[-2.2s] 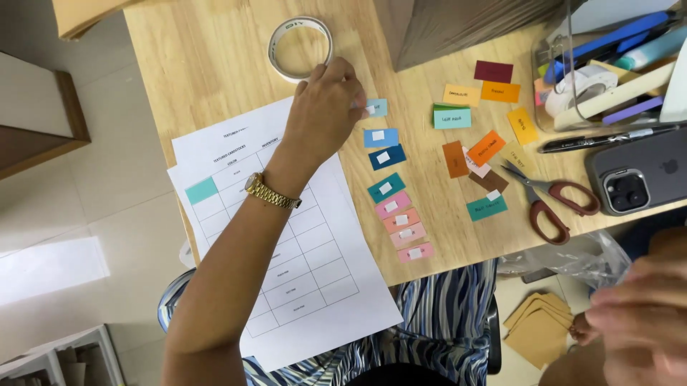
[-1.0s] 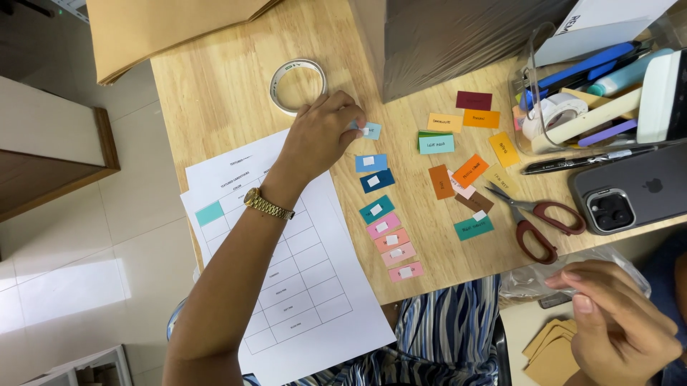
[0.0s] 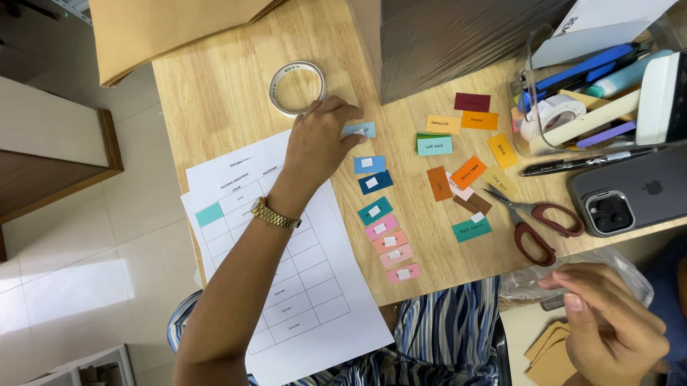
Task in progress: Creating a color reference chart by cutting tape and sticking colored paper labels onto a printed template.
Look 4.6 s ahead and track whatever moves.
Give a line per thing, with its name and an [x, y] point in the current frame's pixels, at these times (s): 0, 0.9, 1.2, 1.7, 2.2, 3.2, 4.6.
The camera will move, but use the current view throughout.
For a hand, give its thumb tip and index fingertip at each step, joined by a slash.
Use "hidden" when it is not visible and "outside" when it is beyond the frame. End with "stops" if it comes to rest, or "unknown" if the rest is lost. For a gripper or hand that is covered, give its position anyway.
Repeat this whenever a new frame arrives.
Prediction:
pale blue paper swatch: [360, 131] [358, 134] [388, 277] [364, 332] [321, 331] [308, 340] [309, 335]
left hand: [362, 139]/[359, 117] [350, 139]/[353, 140] [388, 285]/[382, 280] [339, 366]/[313, 318] [306, 370]/[300, 351] [304, 359]/[296, 337] [302, 350]/[295, 330]
right hand: [567, 289]/[558, 272] [533, 297]/[524, 284] [406, 296]/[417, 258] [384, 331]/[388, 321] [344, 342]/[341, 336] [325, 345]/[324, 334] [330, 335]/[328, 329]

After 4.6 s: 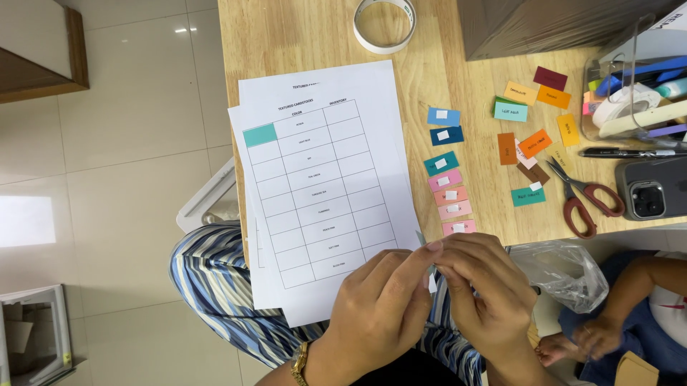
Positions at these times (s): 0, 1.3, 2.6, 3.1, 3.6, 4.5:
pale blue paper swatch: [426, 257] [401, 256] [406, 264] [383, 257] [324, 243] [265, 151]
small white tape backing piece: hidden [538, 133] [484, 136] stops
left hand: [418, 271]/[431, 245] [379, 270]/[380, 234] [390, 279]/[390, 265] [362, 275]/[360, 254] [303, 257]/[290, 236] [247, 178]/[242, 159]
right hand: [447, 260]/[436, 257] [553, 138]/[547, 141] [408, 273]/[414, 260] [395, 292]/[402, 256] [326, 257]/[317, 237] [270, 156]/[261, 151]

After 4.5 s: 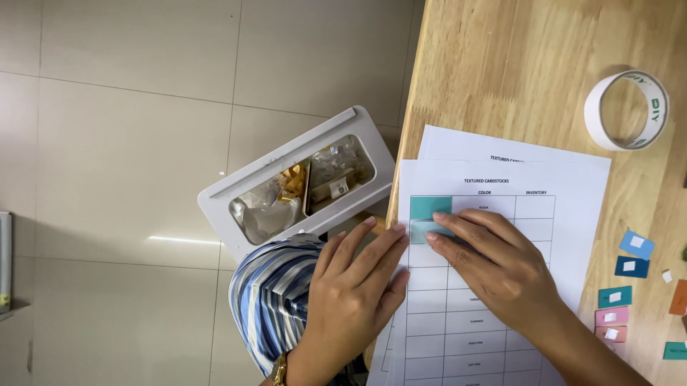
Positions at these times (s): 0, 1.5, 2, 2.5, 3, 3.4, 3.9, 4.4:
sky blue paper swatch: [637, 244] [637, 244] [637, 244] [628, 241] [620, 237] [628, 245] outside outside
left hand: [406, 266]/[407, 239] [403, 263]/[412, 229] [405, 258]/[415, 223] [397, 259]/[423, 232] [351, 347]/[344, 321] [352, 385]/[342, 355] outside outside
right hand: [439, 243]/[432, 235] [441, 240]/[430, 229] [452, 237]/[443, 222] [601, 243]/[607, 232] [624, 245]/[625, 234] [627, 253]/[635, 248] outside outside

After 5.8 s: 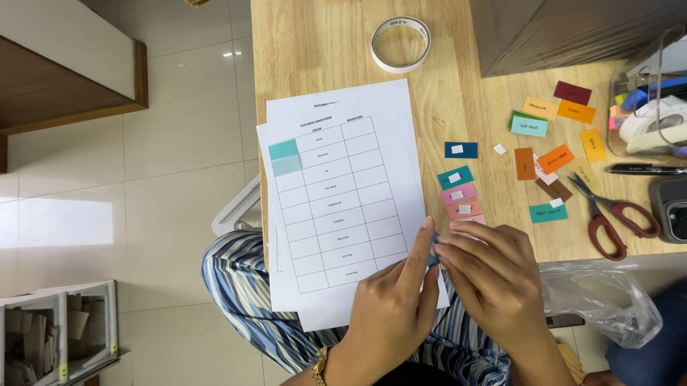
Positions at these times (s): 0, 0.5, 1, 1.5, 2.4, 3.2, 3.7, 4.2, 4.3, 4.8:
sky blue paper swatch: [434, 251] [439, 251] [425, 276] [398, 256] [289, 180] [294, 181] [296, 180] [303, 183] stops
left hand: [433, 270]/[429, 225] [422, 269]/[412, 210] [408, 278]/[409, 238] [383, 263]/[378, 230] [283, 206]/[275, 186] [285, 205]/[278, 185] [282, 203]/[281, 185] [287, 205]/[283, 186] [292, 208]/[285, 190] [294, 196]/[295, 186]
right hand: [444, 256]/[436, 249] [460, 246]/[463, 239] [556, 188]/[571, 194] [398, 275]/[403, 251] [301, 185]/[294, 180] [304, 185]/[295, 180] [306, 184]/[296, 180] [316, 186]/[308, 179] [310, 186]/[308, 180] [352, 166]/[339, 152]

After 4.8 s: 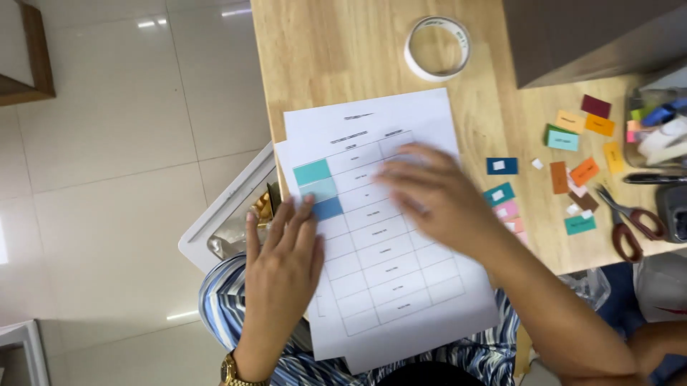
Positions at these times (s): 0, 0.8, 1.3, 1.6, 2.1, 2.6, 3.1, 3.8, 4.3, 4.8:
dark blue paper swatch: [501, 165] [494, 168] [539, 213] [545, 227] [549, 250] [592, 296] [558, 287] [579, 304] [573, 301] [568, 297]
teal paper swatch with tape: [498, 194] [498, 194] [498, 194] [513, 212] [520, 196] [535, 205] stops
pink paper swatch with tape: [505, 211] [505, 211] [505, 211] [509, 213] [517, 216] [532, 225] stops
left hand: [320, 235]/[317, 221] [323, 320]/[307, 298] [503, 303]/[511, 267] [536, 263]/[525, 216] [511, 226]/[512, 190] [594, 311]/[601, 293] [549, 288]/[550, 290] [579, 318]/[581, 303] [575, 316]/[576, 302] [576, 309]/[578, 298]
right hand: [390, 196]/[373, 181] [508, 173]/[509, 171] [547, 229]/[545, 216] [546, 251]/[550, 227] [533, 289]/[551, 256] [596, 305]/[583, 299] [555, 310]/[555, 310] [579, 305]/[582, 299] [576, 303]/[574, 297] [573, 295]/[571, 292]

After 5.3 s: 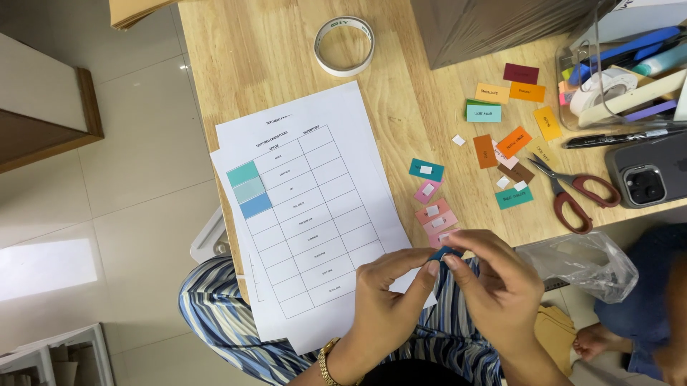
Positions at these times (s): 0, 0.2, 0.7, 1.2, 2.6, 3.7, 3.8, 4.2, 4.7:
dark blue paper swatch: [443, 254] [446, 258] [439, 261] [436, 256] [432, 249] [393, 259] [393, 267] [398, 290] [336, 221]
left hand: [436, 261]/[447, 257] [436, 264]/[447, 257] [431, 268]/[441, 265] [427, 264]/[437, 256] [423, 258]/[431, 251] [372, 264]/[385, 257] [371, 272]/[386, 266] [379, 281]/[386, 278] [279, 276]/[252, 247]
right hand: [449, 259]/[451, 237] [448, 265]/[445, 248] [439, 266]/[439, 255] [436, 258]/[438, 243] [438, 251]/[434, 253] [451, 224]/[459, 205] [425, 261]/[432, 230] [397, 302]/[402, 275] [337, 236]/[338, 215]

